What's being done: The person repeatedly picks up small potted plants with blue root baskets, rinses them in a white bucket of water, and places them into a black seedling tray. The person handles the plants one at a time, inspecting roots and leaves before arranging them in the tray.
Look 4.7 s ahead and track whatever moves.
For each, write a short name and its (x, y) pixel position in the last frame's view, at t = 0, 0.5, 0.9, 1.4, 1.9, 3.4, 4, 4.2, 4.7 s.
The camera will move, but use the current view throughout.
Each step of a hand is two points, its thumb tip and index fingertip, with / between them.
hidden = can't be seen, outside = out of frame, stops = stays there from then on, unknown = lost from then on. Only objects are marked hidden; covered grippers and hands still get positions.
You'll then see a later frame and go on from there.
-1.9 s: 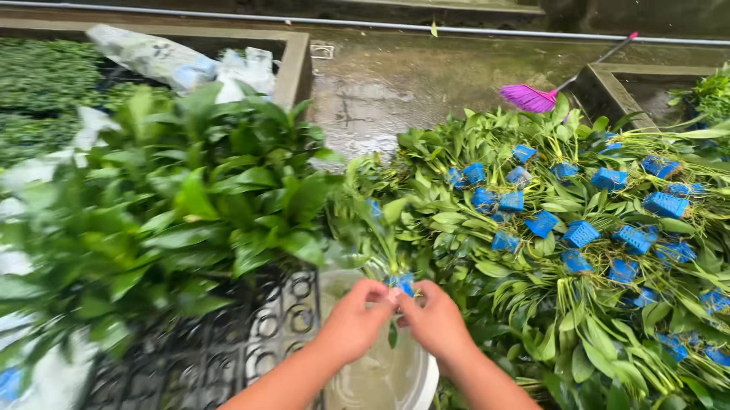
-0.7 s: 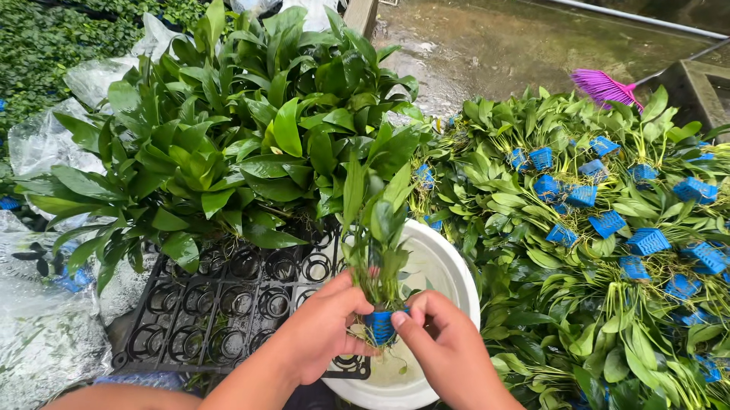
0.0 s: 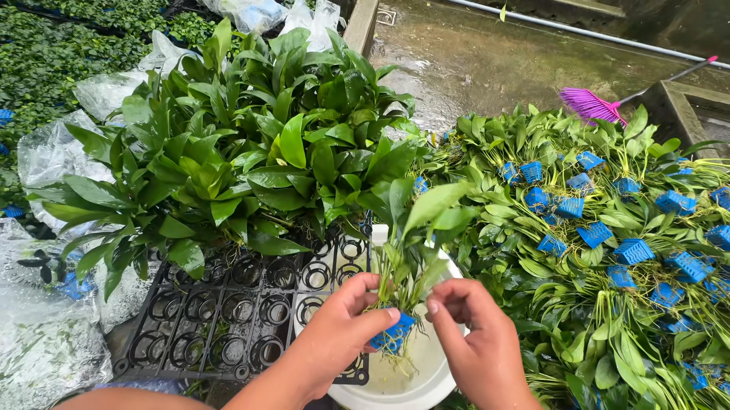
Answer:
leafy plant in blue root basket: (407, 264) (411, 266) (410, 265) (389, 255) (400, 270) (428, 262) (411, 268) (420, 264) (405, 286)
left hand: (394, 309)/(391, 284) (397, 312)/(395, 289) (393, 308)/(391, 292) (369, 281)/(402, 289) (397, 304)/(397, 302) (393, 300)/(395, 274) (393, 307)/(393, 301) (404, 295)/(400, 292) (399, 312)/(390, 329)
right hand: (430, 305)/(431, 295) (423, 311)/(423, 310) (425, 318)/(421, 323) (438, 303)/(449, 312) (417, 316)/(409, 304) (399, 311)/(394, 287) (399, 296)/(417, 312) (410, 282)/(411, 290) (391, 307)/(396, 323)

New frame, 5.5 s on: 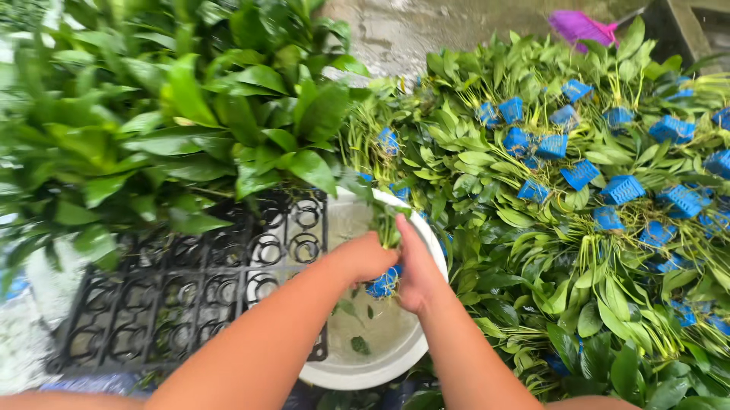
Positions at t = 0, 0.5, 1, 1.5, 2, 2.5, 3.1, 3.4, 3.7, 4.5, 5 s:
leafy plant in blue root basket: (386, 241) (313, 296) (257, 261) (220, 177) (218, 194) (245, 183) hidden hidden hidden hidden hidden
left hand: (398, 255)/(380, 248) (321, 316)/(295, 246) (244, 303)/(239, 244) (193, 226)/(203, 197) (209, 243)/(208, 245) (272, 239)/(280, 236) (409, 237)/(406, 241) (426, 231)/(409, 233) (463, 227)/(451, 221) (479, 249)/(490, 224) (466, 206)/(460, 170)
right hand: (393, 207)/(385, 230) (323, 275)/(327, 297) (238, 280)/(259, 277) (198, 193)/(230, 189) (206, 230)/(230, 216) (305, 227)/(309, 218) (402, 248)/(402, 246) (408, 236)/(406, 236) (453, 233)/(448, 229) (494, 239)/(487, 238) (487, 200)/(481, 195)

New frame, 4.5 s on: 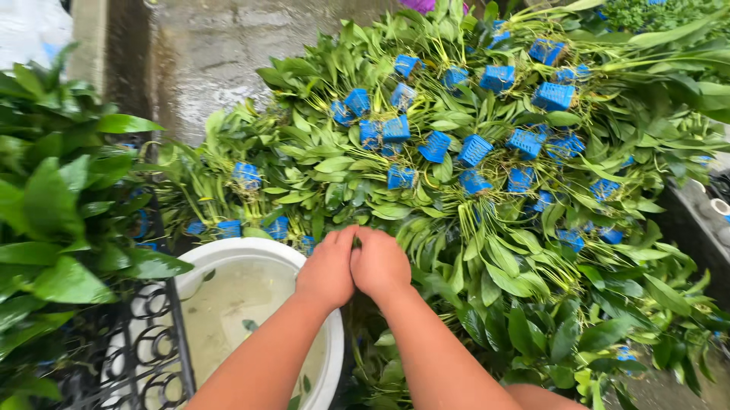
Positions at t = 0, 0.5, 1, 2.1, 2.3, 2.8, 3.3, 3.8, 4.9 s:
leafy plant in blue root basket: hidden (298, 194) (215, 318) (211, 334) (172, 336) (136, 317) (147, 303) (116, 307) (128, 290)
left hand: (349, 261)/(355, 229) (283, 239)/(268, 201) (191, 284)/(171, 273) outside/(56, 383) outside/(142, 373) (135, 409)/(163, 368) outside/(162, 355) outside/(98, 378) outside/(123, 380)
right hand: (358, 246)/(355, 245) (272, 238)/(269, 232) (226, 336)/(225, 316) (221, 339)/(236, 329) (181, 334)/(191, 340) (166, 330)/(167, 332) (188, 332)/(189, 335) (131, 394)/(136, 377) (134, 375)/(131, 344)

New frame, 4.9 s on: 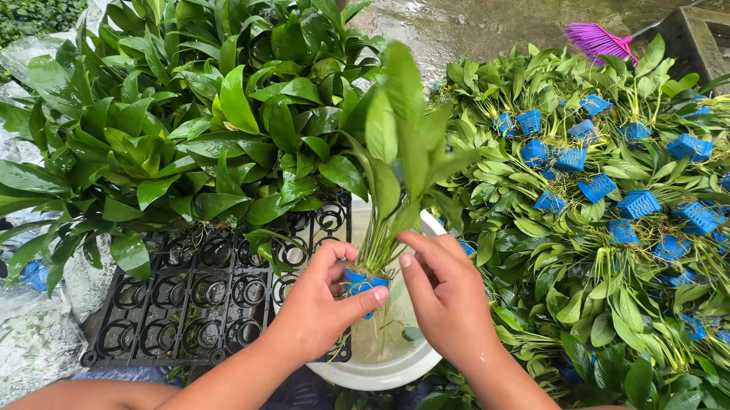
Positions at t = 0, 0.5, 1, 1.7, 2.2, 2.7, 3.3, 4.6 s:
leafy plant in blue root basket: (390, 199) (386, 201) (395, 218) (387, 189) (393, 202) (398, 214) (366, 201) (401, 210)
left hand: (382, 291)/(359, 262) (380, 285)/(358, 260) (379, 294)/(355, 265) (377, 285)/(351, 254) (376, 296)/(355, 262) (374, 301)/(362, 265) (359, 278)/(344, 257) (398, 251)/(376, 247)
right hand: (402, 259)/(396, 238) (389, 272)/(392, 276) (431, 256)/(424, 252) (386, 271)/(380, 266) (378, 278)/(377, 284) (378, 284)/(382, 290) (405, 264)/(406, 239) (356, 295)/(355, 283)

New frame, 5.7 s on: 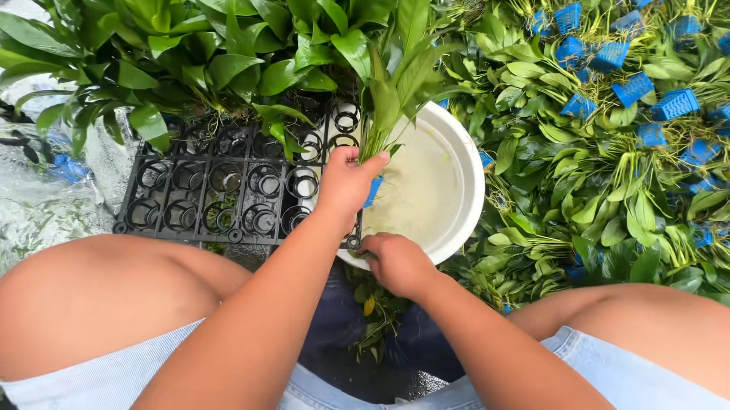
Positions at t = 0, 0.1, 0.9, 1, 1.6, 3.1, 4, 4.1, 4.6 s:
leafy plant in blue root basket: (388, 108) (386, 111) (391, 127) (391, 130) (397, 139) (406, 166) (415, 181) (413, 161) (397, 138)
left hand: (384, 157)/(364, 158) (381, 161)/(363, 163) (381, 181)/(363, 178) (381, 183)/(362, 179) (387, 191)/(364, 187) (414, 213)/(402, 220) (422, 178)/(424, 200) (414, 165)/(411, 187) (390, 155)/(378, 158)
right hand: (369, 258)/(362, 250) (372, 258)/(364, 252) (365, 285)/(358, 281) (365, 286)/(362, 283) (407, 209)/(407, 206) (402, 192)/(410, 201) (418, 157)/(414, 179) (424, 137)/(417, 163) (406, 162)/(403, 166)

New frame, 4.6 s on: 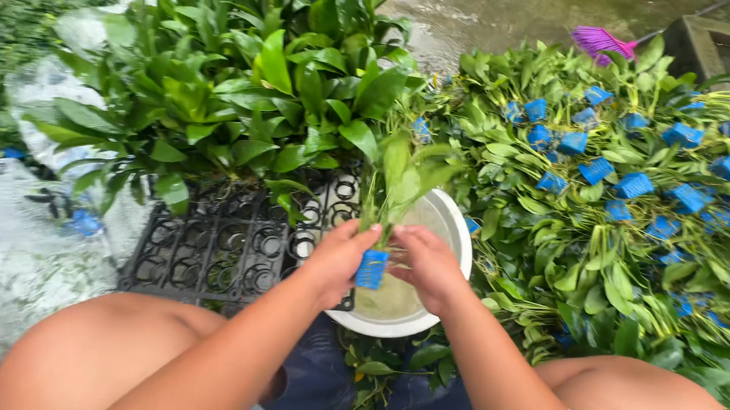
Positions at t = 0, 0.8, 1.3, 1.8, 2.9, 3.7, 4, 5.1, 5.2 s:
leafy plant in blue root basket: (388, 211) (415, 201) (405, 196) (403, 193) (390, 195) (403, 189) (411, 197) (412, 207) (411, 193)
left hand: (381, 226)/(371, 226) (396, 205)/(416, 225) (387, 201)/(417, 223) (393, 198)/(419, 224) (390, 202)/(394, 215) (396, 200)/(413, 213) (406, 209)/(414, 206) (407, 219)/(402, 211) (403, 213)/(408, 211)
right hand: (395, 231)/(393, 234) (425, 225)/(421, 220) (453, 211)/(444, 208) (441, 216)/(437, 222) (444, 222)/(452, 206) (429, 261)/(412, 250) (429, 231)/(425, 212) (493, 204)/(497, 215) (492, 208)/(496, 219)

